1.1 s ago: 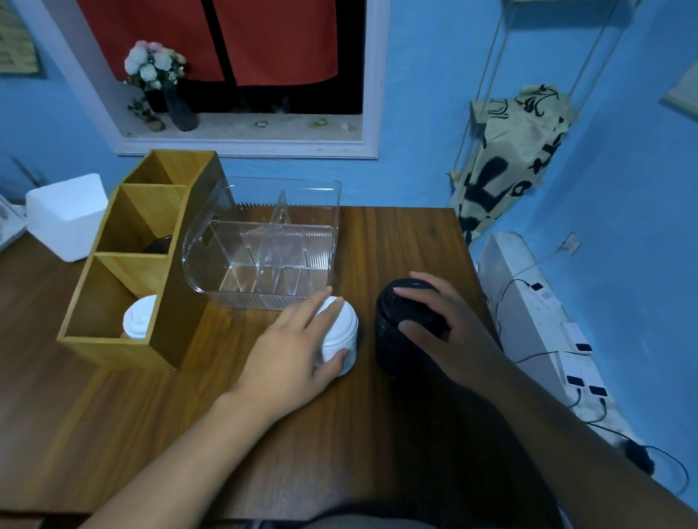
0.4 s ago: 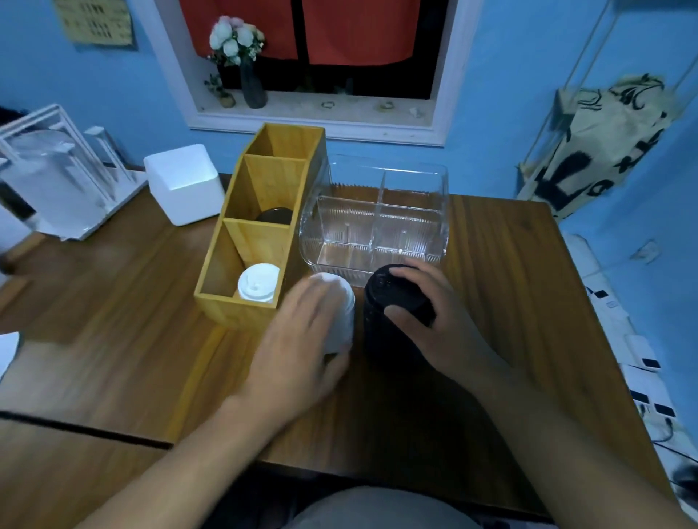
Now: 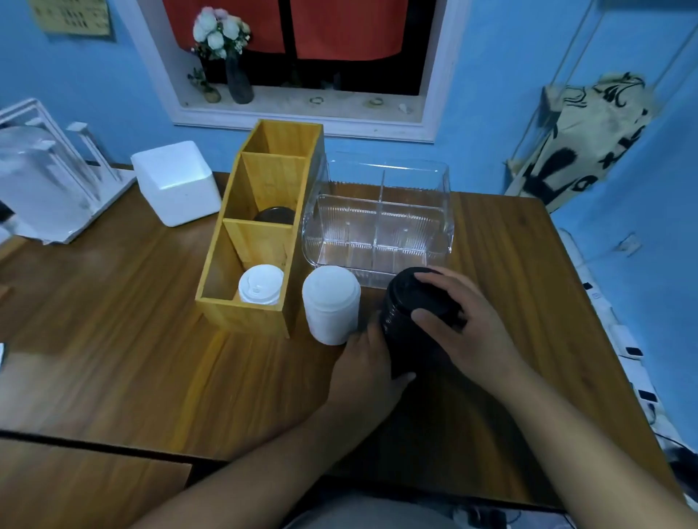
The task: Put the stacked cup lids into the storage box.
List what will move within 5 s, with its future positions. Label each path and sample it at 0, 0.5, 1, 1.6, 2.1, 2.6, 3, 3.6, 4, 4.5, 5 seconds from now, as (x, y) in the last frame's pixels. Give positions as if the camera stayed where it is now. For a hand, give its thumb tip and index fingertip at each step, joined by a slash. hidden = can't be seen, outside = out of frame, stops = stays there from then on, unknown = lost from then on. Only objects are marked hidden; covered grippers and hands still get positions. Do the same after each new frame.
stack of black cup lids: (418, 319) (404, 324) (379, 297) (241, 122) (253, 153) (254, 171) stops
tall stack of white cup lids: (332, 304) (332, 304) (332, 304) (332, 304) (332, 304) (332, 304) (332, 304) (332, 304) (331, 301) (343, 307) (264, 238)
left hand: (417, 374)/(387, 308) (405, 385)/(372, 318) (396, 366)/(352, 290) (269, 193)/(227, 135) (278, 211)/(240, 175) (280, 212)/(246, 189) (278, 213)/(246, 190) (314, 334)/(300, 302) (352, 362)/(309, 312) (348, 343)/(313, 300) (279, 287)/(221, 233)
right hand: (417, 312)/(415, 277) (405, 323)/(405, 285) (377, 288)/(372, 242) (234, 66)/(234, 51) (251, 128)/(247, 109) (249, 163)/(248, 139) (256, 158)/(255, 136) (331, 266)/(324, 251) (338, 323)/(334, 288) (346, 328)/(347, 293) (272, 254)/(272, 209)

